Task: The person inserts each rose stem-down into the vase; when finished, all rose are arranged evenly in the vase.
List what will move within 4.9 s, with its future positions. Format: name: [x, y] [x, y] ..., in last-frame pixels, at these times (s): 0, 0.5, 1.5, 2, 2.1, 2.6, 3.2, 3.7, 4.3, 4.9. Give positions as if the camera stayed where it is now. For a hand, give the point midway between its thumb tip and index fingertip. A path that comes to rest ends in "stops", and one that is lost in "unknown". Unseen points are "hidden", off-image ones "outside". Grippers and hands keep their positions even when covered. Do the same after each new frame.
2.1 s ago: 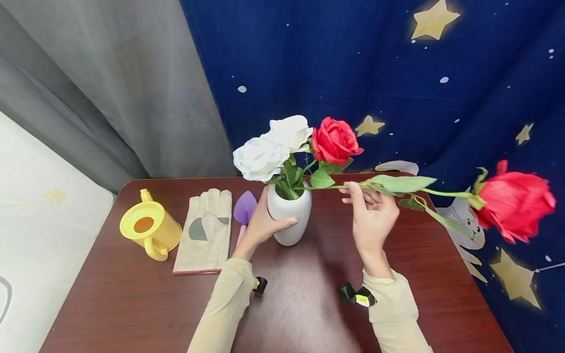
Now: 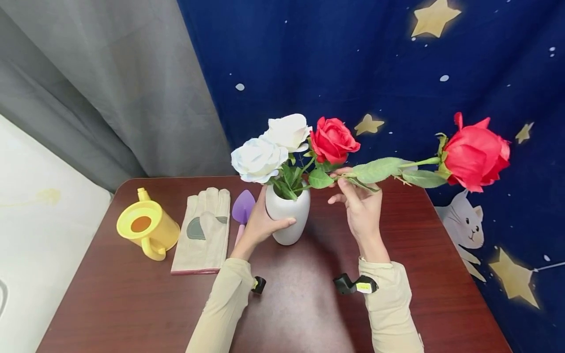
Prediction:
large red rose with long leafy stem: [456, 158] [448, 150] [366, 157] [364, 158] [363, 158] [361, 163] [361, 145] [359, 147] [350, 144] [341, 128]
right hand: [335, 175] [337, 172] [299, 191] [301, 194] [302, 194] [323, 196] [323, 175] [323, 167] [314, 167] [311, 156]

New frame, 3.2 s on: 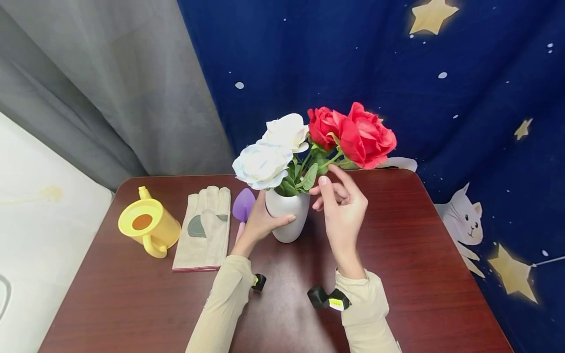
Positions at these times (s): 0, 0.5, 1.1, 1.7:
large red rose with long leafy stem: [358, 142] [357, 144] [348, 141] [339, 126]
right hand: [321, 172] [321, 165] [312, 164] [309, 153]

